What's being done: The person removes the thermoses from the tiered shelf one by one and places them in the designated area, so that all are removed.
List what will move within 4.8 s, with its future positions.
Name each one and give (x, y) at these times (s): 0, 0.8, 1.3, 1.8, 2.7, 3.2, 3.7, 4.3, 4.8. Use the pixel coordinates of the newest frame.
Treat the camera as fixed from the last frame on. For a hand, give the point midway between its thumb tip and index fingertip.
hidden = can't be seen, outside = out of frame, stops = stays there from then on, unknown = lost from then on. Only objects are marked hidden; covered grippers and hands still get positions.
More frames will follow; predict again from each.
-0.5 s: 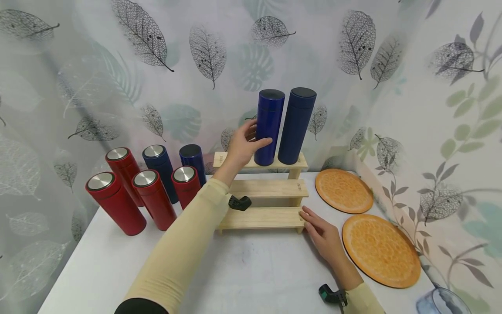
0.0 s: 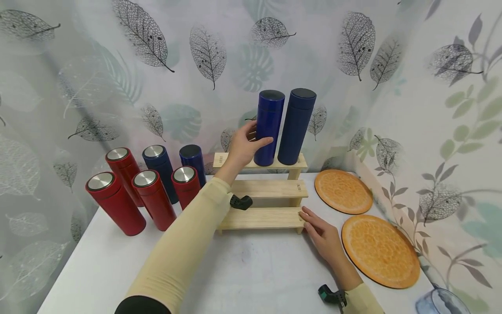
glossy blue thermos: (268, 128) (263, 129) (261, 133) (253, 135) (215, 153) (192, 170) (169, 187) (146, 202) (132, 212)
left hand: (269, 128) (265, 130) (262, 134) (254, 138) (216, 159) (193, 177) (170, 192) (148, 207) (135, 216)

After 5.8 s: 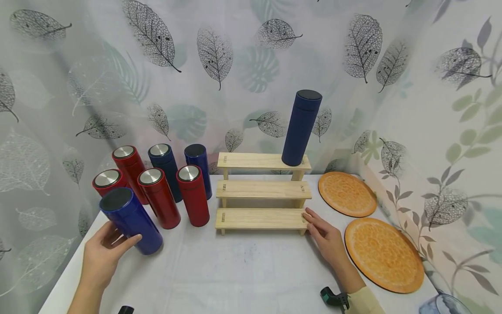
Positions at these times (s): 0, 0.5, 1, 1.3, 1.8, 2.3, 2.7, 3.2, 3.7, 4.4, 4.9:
left hand: (133, 222) (132, 226) (133, 228) (133, 227) (131, 233) (151, 266) (194, 240) (229, 213) (252, 194) (266, 168) (273, 154)

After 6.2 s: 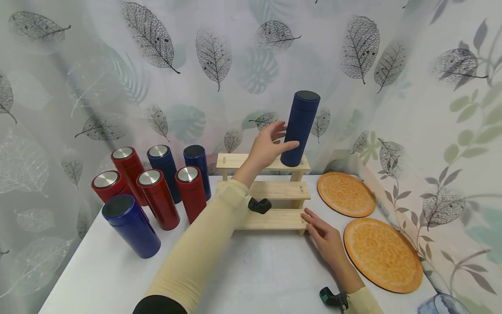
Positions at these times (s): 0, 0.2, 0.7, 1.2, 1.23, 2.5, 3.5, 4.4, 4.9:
matte navy thermos: (299, 128) (299, 129) (299, 129) (299, 128) (299, 128) (286, 139) (260, 148) (223, 167) (202, 181)
left hand: (293, 131) (294, 129) (296, 131) (296, 135) (296, 135) (284, 147) (260, 159) (224, 181) (205, 195)

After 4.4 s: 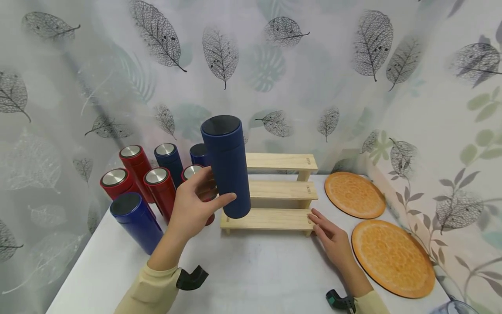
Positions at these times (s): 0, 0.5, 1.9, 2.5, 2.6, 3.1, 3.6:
matte navy thermos: (229, 167) (208, 181) (181, 208) (177, 218) (177, 219) (177, 223) (178, 225)
left hand: (230, 181) (211, 194) (184, 217) (179, 226) (179, 227) (178, 231) (179, 233)

